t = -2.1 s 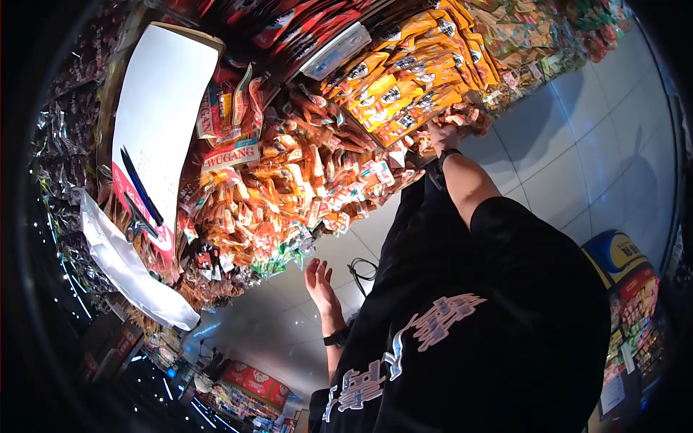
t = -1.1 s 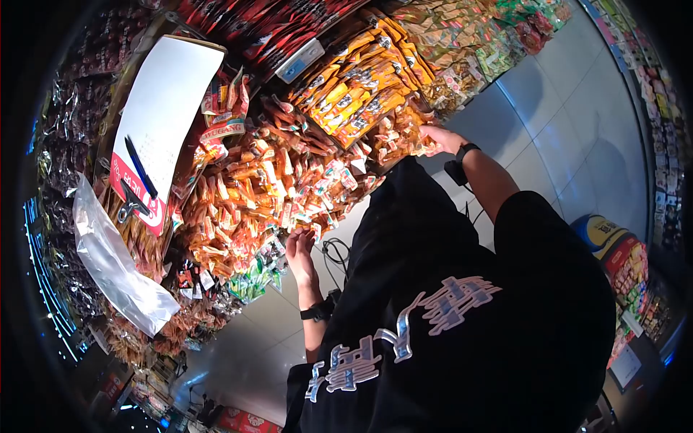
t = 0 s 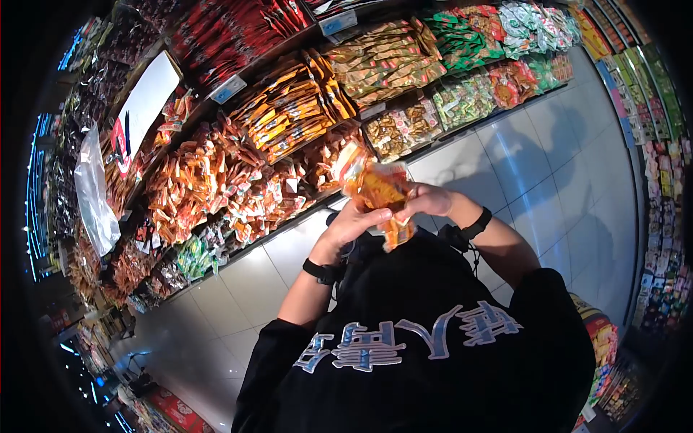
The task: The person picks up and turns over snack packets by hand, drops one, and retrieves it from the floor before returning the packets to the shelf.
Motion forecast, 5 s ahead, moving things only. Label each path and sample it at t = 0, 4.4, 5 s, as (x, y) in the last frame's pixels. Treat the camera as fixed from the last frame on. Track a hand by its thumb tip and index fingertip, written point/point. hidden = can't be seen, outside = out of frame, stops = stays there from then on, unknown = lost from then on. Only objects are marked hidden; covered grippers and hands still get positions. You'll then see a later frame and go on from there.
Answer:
bunch of orange snack packets: (377, 191) (390, 324) (388, 319)
left hand: (389, 213)/(391, 199) (418, 319)/(399, 312) (398, 312)/(388, 308)

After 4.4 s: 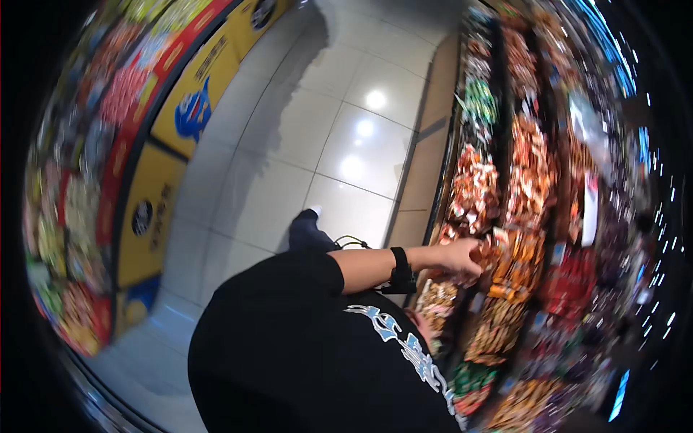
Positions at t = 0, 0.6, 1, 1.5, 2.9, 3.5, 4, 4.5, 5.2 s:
bunch of orange snack packets: (487, 254) (416, 221) (378, 212) (362, 203) (500, 131) (533, 134) (554, 121) (567, 104) (562, 118)
orange snack packet: hidden (365, 263) (365, 263) (367, 258) (504, 160) (527, 162) (564, 152) (571, 127) (565, 147)
left hand: (479, 275)/(482, 263) (418, 235)/(415, 225) (379, 221)/(376, 213) (363, 210)/(361, 203) (503, 136)/(503, 142) (534, 138)/(533, 139) (556, 122)/(554, 130) (564, 105)/(567, 112) (560, 119)/(561, 125)

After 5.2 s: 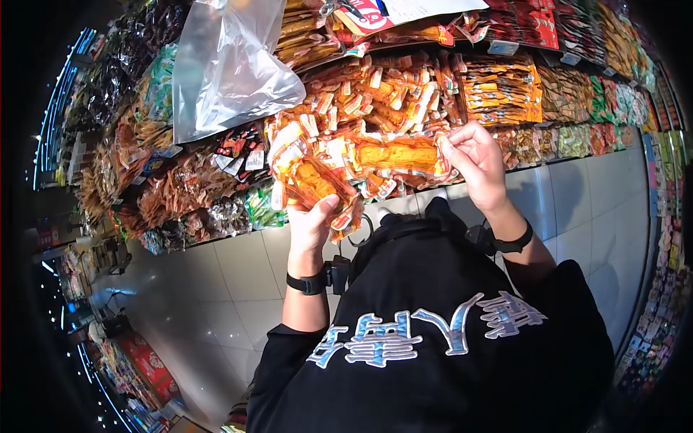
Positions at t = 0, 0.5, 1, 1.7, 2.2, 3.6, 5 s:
bunch of orange snack packets: (312, 182) (413, 153) (488, 138) (531, 148) (529, 148) (295, 216) (273, 178)
orange snack packet: (396, 155) (496, 125) (558, 121) (568, 146) (565, 137) hidden hidden
orange snack packet: hidden hidden hidden hidden (546, 120) (360, 141) hidden
left hand: (332, 196)/(326, 170) (435, 169)/(419, 144) (506, 153)/(488, 131) (543, 157)/(518, 119) (544, 152)/(528, 122) (310, 210)/(297, 195) (268, 162)/(268, 148)
right hand: (446, 148)/(451, 143) (532, 114)/(521, 109) (573, 112)/(562, 109) (548, 119)/(534, 115) (553, 96)/(542, 88) (352, 102)/(346, 106) (317, 172)/(326, 172)

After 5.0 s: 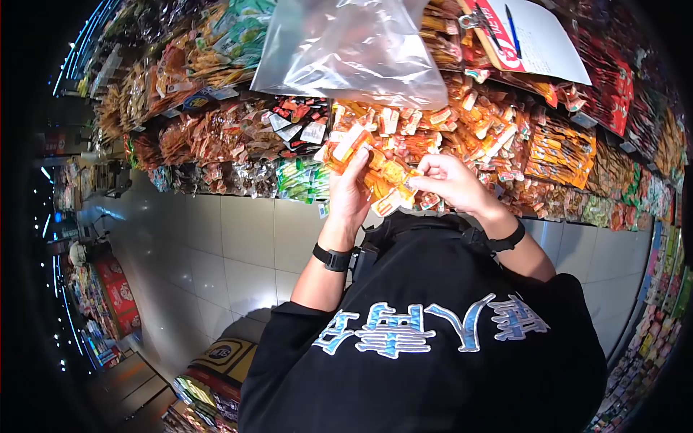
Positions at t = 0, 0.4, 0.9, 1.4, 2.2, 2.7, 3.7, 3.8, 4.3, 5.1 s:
bunch of orange snack packets: (363, 171) (456, 181) (552, 205) (572, 239) (585, 239) (585, 242) (565, 230) (564, 231) (565, 217) (539, 232)
orange snack packet: (388, 170) (488, 183) (567, 213) (599, 227) (599, 254) (607, 244) (606, 254) (606, 255) (592, 258) (570, 242)
orange snack packet: hidden hidden hidden hidden hidden hidden (592, 210) (592, 212) (586, 214) (569, 217)
left hand: (365, 153)/(364, 136) (465, 166)/(455, 149) (562, 206)/(556, 184) (582, 210)/(580, 206) (591, 247)/(597, 218) (595, 227)/(594, 217) (577, 211)/(573, 201) (576, 210)/(571, 199) (576, 215)/(571, 216) (543, 222)/(534, 225)
right hand: (413, 182)/(419, 184) (519, 203)/(508, 186) (591, 207)/(595, 204) (601, 225)/(609, 218) (612, 240)/(618, 224) (617, 221)/(622, 204) (612, 216)/(607, 213) (612, 218)/(607, 214) (596, 225)/(591, 216) (563, 230)/(556, 198)

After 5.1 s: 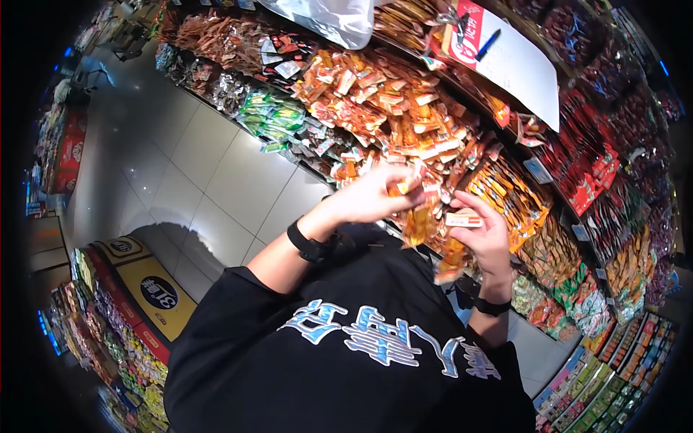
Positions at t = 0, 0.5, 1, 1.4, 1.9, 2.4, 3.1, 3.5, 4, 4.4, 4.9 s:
bunch of orange snack packets: (414, 208) (282, 119) (226, 87) (226, 84) (237, 83) (303, 113) (324, 72) hidden hidden hidden hidden
orange snack packet: (455, 251) (299, 154) (333, 49) hidden hidden hidden hidden hidden hidden hidden hidden
orange snack packet: (463, 222) (309, 130) hidden hidden hidden hidden hidden hidden hidden hidden hidden
left hand: (422, 198)/(411, 198) (290, 123)/(294, 123) (232, 74)/(240, 80) (229, 60)/(253, 65) (251, 75)/(262, 86) (308, 129)/(318, 127) (321, 69)/(326, 71) (333, 49)/(340, 55) (345, 88)/(348, 86) (380, 174)/(379, 171) (394, 213)/(390, 204)
right hand: (450, 232)/(456, 194) (298, 141)/(300, 129) (350, 49)/(351, 51) (317, 48)/(324, 47) (262, 53)/(265, 58) (320, 94)/(324, 99) (405, 183)/(409, 181) (424, 205)/(428, 206) (462, 257)/(463, 258) (466, 257)/(470, 256) (478, 234)/(477, 242)

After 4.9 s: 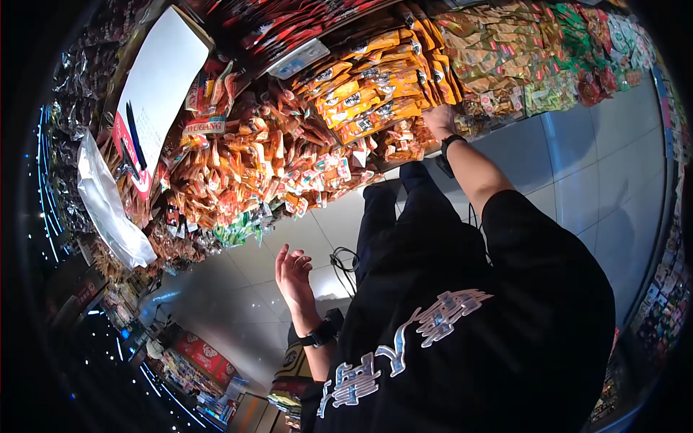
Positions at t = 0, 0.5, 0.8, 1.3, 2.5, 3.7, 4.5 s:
handful of orange Wugang snack packets: hidden hidden hidden (427, 125) (369, 268) (439, 359) (436, 377)
left hand: (286, 257)/(286, 245) (298, 261)/(300, 248) (301, 261)/(303, 249) (306, 264)/(310, 254) (306, 305)/(323, 296) (388, 376)/(374, 363) (393, 402)/(380, 383)
right hand: (423, 109)/(433, 115) (422, 107)/(428, 112) (424, 119)/(425, 115) (430, 133)/(424, 116) (384, 278)/(374, 266) (455, 338)/(447, 357) (454, 356)/(444, 372)

